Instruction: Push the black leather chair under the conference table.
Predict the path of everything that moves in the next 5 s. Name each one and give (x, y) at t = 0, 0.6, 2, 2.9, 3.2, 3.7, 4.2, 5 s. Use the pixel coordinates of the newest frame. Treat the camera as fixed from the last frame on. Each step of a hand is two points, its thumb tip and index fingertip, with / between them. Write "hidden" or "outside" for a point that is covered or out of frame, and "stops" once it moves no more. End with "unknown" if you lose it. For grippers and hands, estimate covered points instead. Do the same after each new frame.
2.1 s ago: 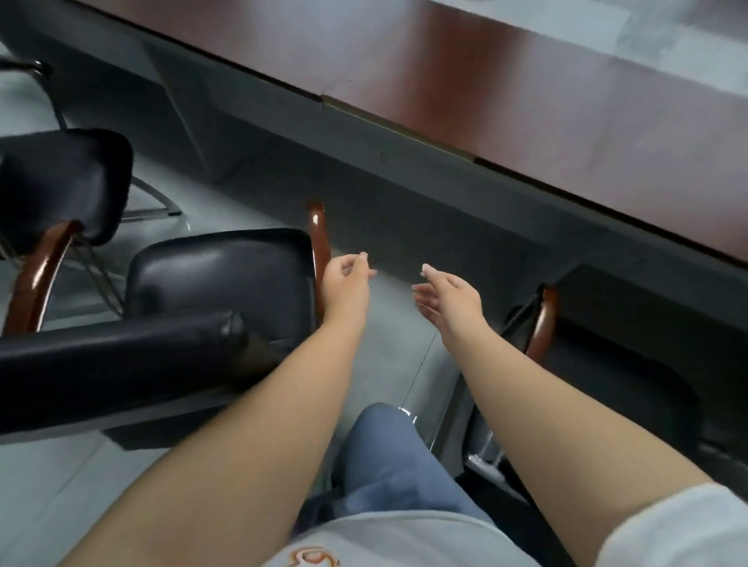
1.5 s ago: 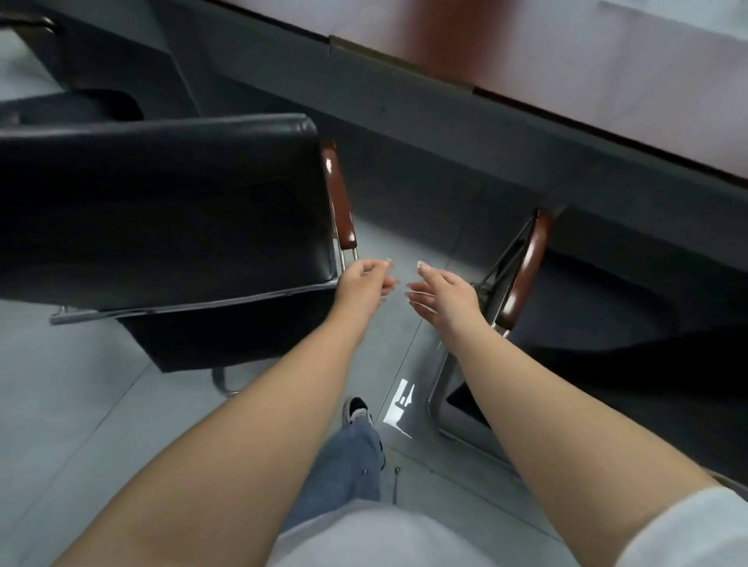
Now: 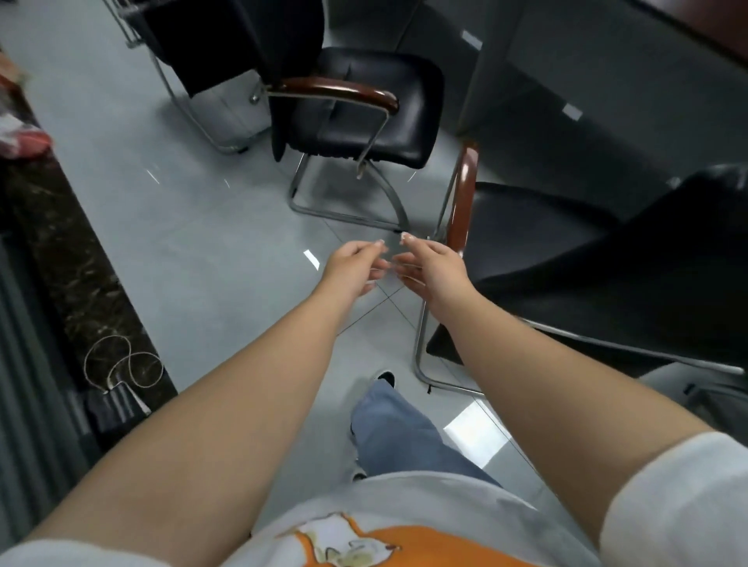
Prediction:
black leather chair with wooden armrests: (573, 269) (573, 269) (549, 250) (591, 239) (595, 233) (593, 239) (585, 245) (589, 231)
left hand: (380, 239)/(386, 247) (431, 126)/(433, 131) (476, 155)/(465, 170) (559, 116)/(545, 130) (566, 114)/(553, 127) (562, 114)/(549, 130) (555, 125)/(547, 137) (590, 101)/(579, 113)
right hand: (402, 235)/(397, 244) (457, 129)/(453, 138) (468, 157)/(458, 186) (554, 115)/(537, 149) (562, 114)/(547, 124) (556, 121)/(538, 137) (543, 133)/(523, 156) (568, 108)/(547, 128)

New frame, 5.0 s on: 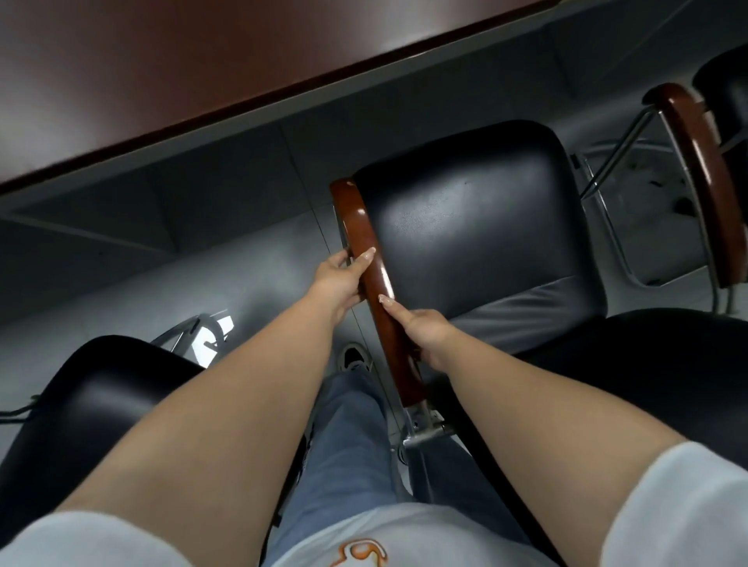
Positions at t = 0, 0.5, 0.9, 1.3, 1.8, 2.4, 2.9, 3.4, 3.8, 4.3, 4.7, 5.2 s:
black leather chair with wooden armrests: (508, 286) (497, 291) (500, 297) (519, 305) (544, 311) (544, 311) (544, 311) (544, 311) (549, 296) (554, 271) (526, 269) (535, 271)
left hand: (374, 250)/(362, 249) (362, 277)/(356, 285) (355, 295)/(352, 297) (363, 315)/(367, 316) (319, 537)/(331, 525) outside unknown
right hand: (377, 297)/(382, 324) (370, 331)/(383, 335) (381, 337)/(386, 348) (433, 305)/(424, 319) (356, 527)/(356, 518) outside unknown

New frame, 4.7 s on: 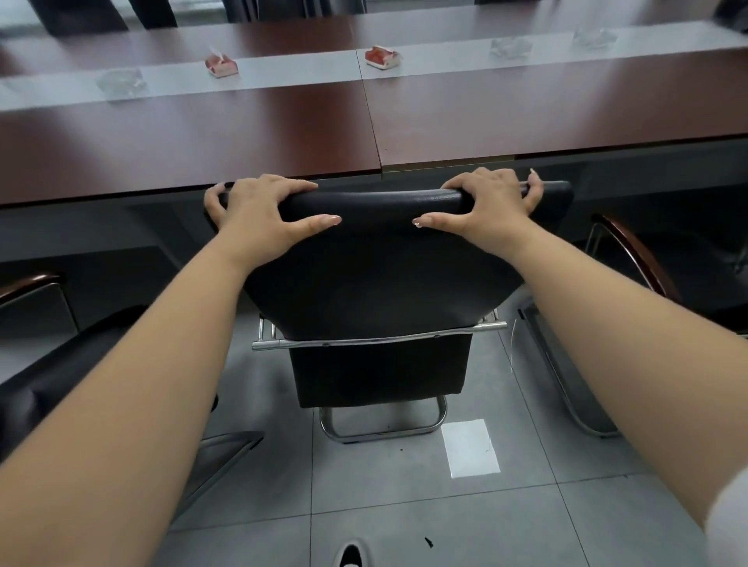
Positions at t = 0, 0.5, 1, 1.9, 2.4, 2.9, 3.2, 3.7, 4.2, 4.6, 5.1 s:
black leather chair with wooden armrests: (53, 380) (53, 380) (53, 380) (53, 380) (53, 380) (53, 380) (53, 380) (53, 380) (53, 380) outside outside
left hand: (337, 209)/(316, 185) (347, 212)/(314, 200) (362, 213)/(329, 199) (351, 230)/(328, 210) (319, 241)/(318, 222) (261, 464)/(263, 471) (99, 537)/(109, 531) outside outside (9, 486)/(44, 491) (19, 481)/(50, 483)
right hand: (418, 207)/(440, 188) (428, 217)/(445, 195) (441, 214)/(457, 192) (439, 232)/(458, 212) (437, 251)/(447, 241) (312, 427)/(316, 438) (141, 528)/(155, 534) outside (28, 472)/(44, 493) (56, 456)/(79, 471) (61, 453)/(67, 457)

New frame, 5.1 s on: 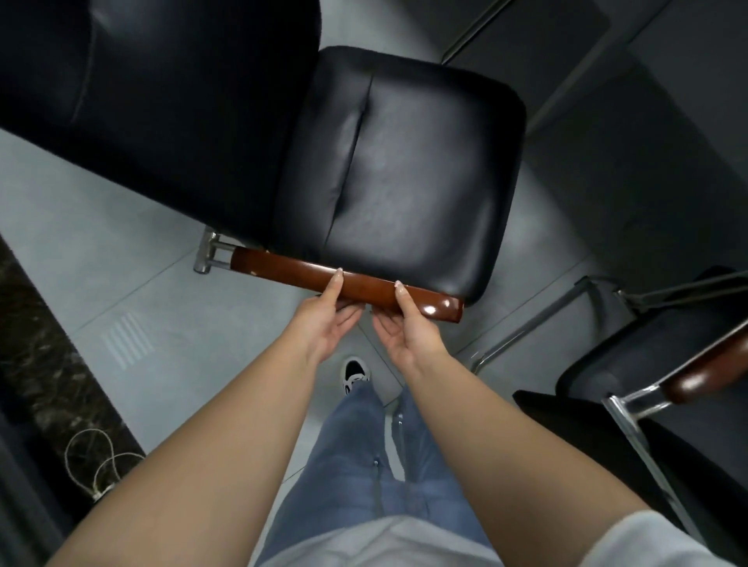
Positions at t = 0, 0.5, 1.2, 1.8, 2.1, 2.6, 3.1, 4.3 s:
black leather chair with wooden armrests: (339, 158) (375, 144) (408, 154) (395, 146) (404, 148) (436, 157) (467, 159) (478, 120)
left hand: (344, 274)/(352, 285) (450, 244)/(453, 255) (521, 240)/(521, 264) (478, 229)/(466, 234) (467, 247)/(450, 263) (547, 248)/(530, 270) (609, 244)/(587, 266) (506, 390)/(520, 410)
right hand: (388, 290)/(388, 297) (496, 244)/(487, 260) (566, 236)/(565, 245) (503, 240)/(488, 251) (496, 245)/(476, 252) (575, 233)/(557, 247) (631, 232)/(614, 247) (562, 432)/(548, 440)

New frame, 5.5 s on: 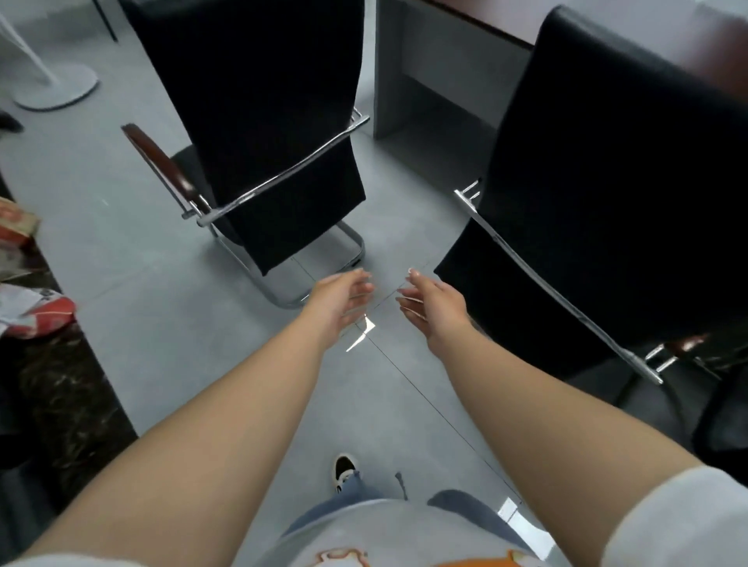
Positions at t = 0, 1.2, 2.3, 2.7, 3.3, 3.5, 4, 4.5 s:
black leather chair with wooden armrests: (584, 251) (584, 251) (584, 251) (556, 246) (551, 243) (545, 231) (542, 226) (536, 231)
left hand: (366, 270)/(374, 275) (442, 102)/(445, 107) (522, 121)/(519, 125) (542, 141)/(528, 160) (526, 142)/(516, 161) (513, 137)/(504, 156) (512, 128)/(505, 141) (487, 140)/(475, 165)
right hand: (408, 272)/(406, 281) (473, 97)/(467, 103) (540, 136)/(533, 136) (526, 155)/(514, 174) (513, 152)/(493, 176) (504, 145)/(485, 170) (499, 139)/(481, 163) (487, 145)/(472, 171)

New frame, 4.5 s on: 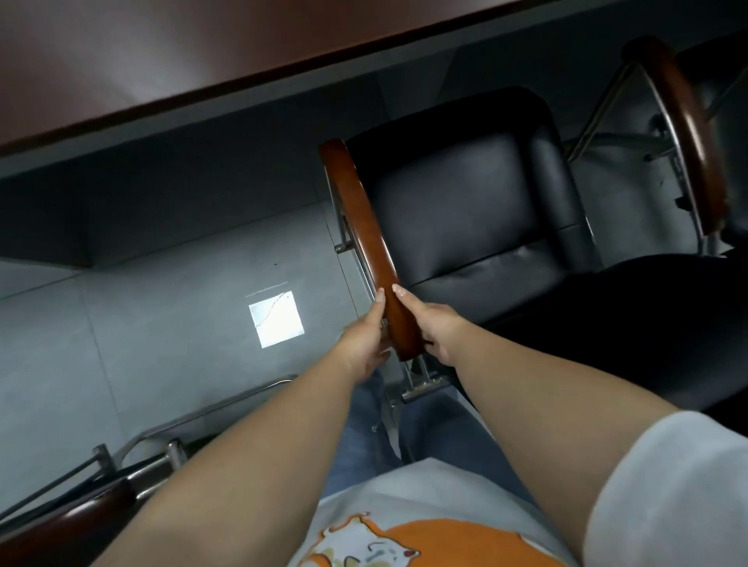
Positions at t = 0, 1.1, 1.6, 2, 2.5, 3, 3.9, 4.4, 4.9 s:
black leather chair with wooden armrests: (491, 246) (524, 245) (524, 245) (524, 245) (524, 245) (524, 245) (509, 244) stops
left hand: (386, 288)/(395, 309) (339, 282)/(356, 294) (310, 427)/(336, 433) (389, 539)/(414, 539) outside outside outside outside outside
right hand: (390, 287)/(396, 314) (393, 251)/(391, 267) (289, 413)/(295, 439) outside outside outside outside outside outside

